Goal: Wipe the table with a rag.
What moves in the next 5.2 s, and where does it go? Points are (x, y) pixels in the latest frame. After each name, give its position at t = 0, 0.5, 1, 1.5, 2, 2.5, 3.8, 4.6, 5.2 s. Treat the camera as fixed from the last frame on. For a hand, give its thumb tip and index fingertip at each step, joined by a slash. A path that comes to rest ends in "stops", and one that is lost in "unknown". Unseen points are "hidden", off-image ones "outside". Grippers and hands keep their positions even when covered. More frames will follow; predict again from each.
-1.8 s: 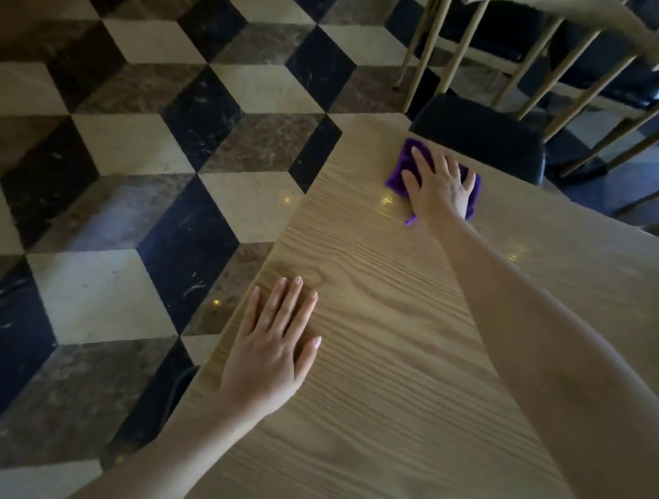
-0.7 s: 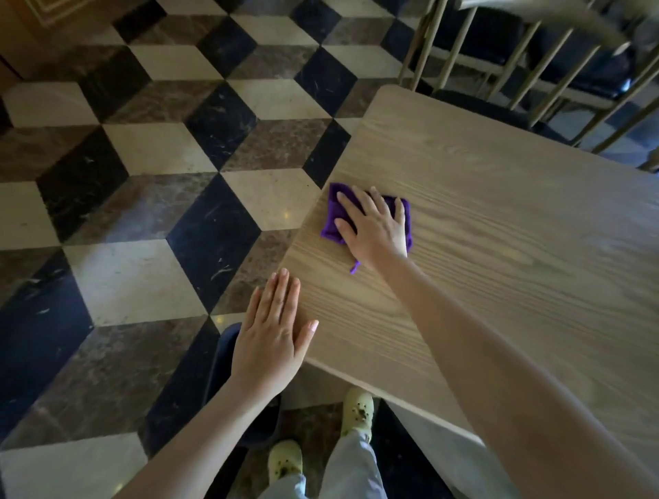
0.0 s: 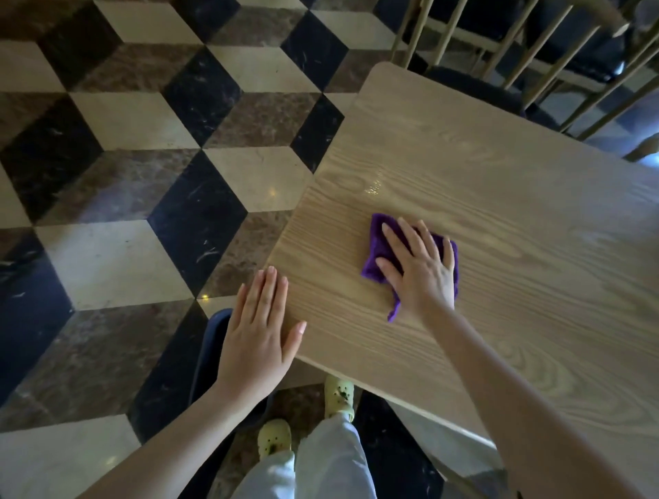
purple cleaning rag: (412, 257) (421, 125) (336, 243) (448, 368) (540, 305) (564, 164) (602, 440) outside outside
left hand: (301, 321)/(278, 279) (304, 319)/(280, 281) (302, 318)/(277, 279) (359, 340)/(330, 299) (474, 290)/(458, 254) (502, 264)/(487, 229) (546, 307)/(521, 270) (587, 299)/(574, 262) (581, 298)/(569, 262)
right hand: (380, 261)/(387, 230) (403, 111)/(413, 100) (305, 245)/(308, 212) (414, 367)/(425, 330) (509, 298)/(517, 274) (543, 154)/(551, 136) (563, 426)/(572, 392) (632, 249)/(643, 227) (657, 227)/outside

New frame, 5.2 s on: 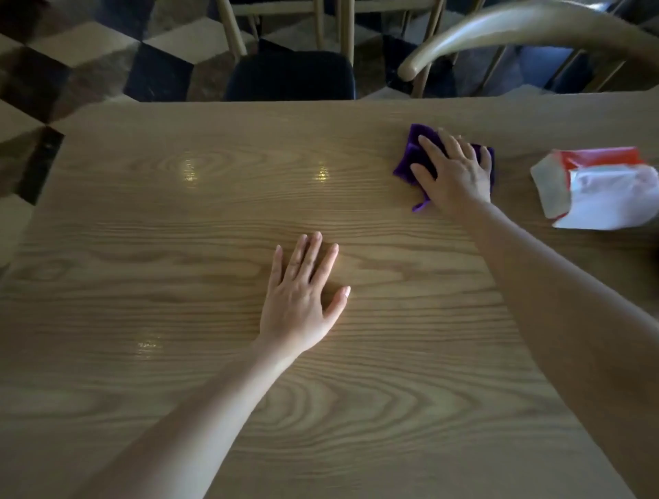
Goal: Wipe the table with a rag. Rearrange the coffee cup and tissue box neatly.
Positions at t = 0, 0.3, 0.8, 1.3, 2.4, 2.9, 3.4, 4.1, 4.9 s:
purple cleaning rag: (446, 167) (454, 293) (374, 465) outside hidden outside outside outside outside
left hand: (343, 288)/(330, 248) (345, 288)/(331, 244) (364, 395)/(371, 360) (396, 452)/(396, 460) unknown
right hand: (416, 166)/(424, 139) (412, 287)/(428, 256) (425, 439)/(439, 386) outside/(487, 493) unknown

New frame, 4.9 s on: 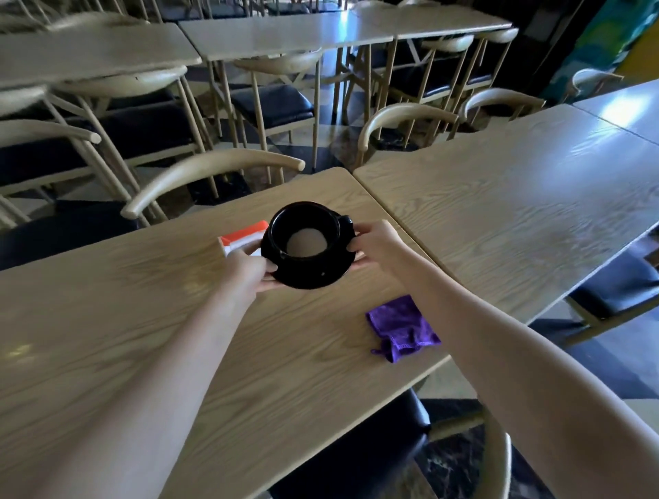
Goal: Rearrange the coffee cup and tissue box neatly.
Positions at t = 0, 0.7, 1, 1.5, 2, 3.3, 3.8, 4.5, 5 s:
black coffee cup with saucer: (308, 245) outside outside outside outside hidden outside stops
red and white tissue box: (244, 241) (244, 241) (244, 241) (244, 241) (244, 241) (244, 241) (244, 241) (249, 248) (188, 222)
left hand: (274, 275)/(271, 247) outside outside outside outside outside (180, 225)/(162, 194) (235, 250)/(227, 244) (166, 216)/(160, 211)
right hand: (354, 255)/(342, 235) (49, 328)/(34, 308) outside outside outside (6, 231)/(39, 206) (247, 228)/(263, 197) (263, 236)/(267, 235) (202, 206)/(212, 203)

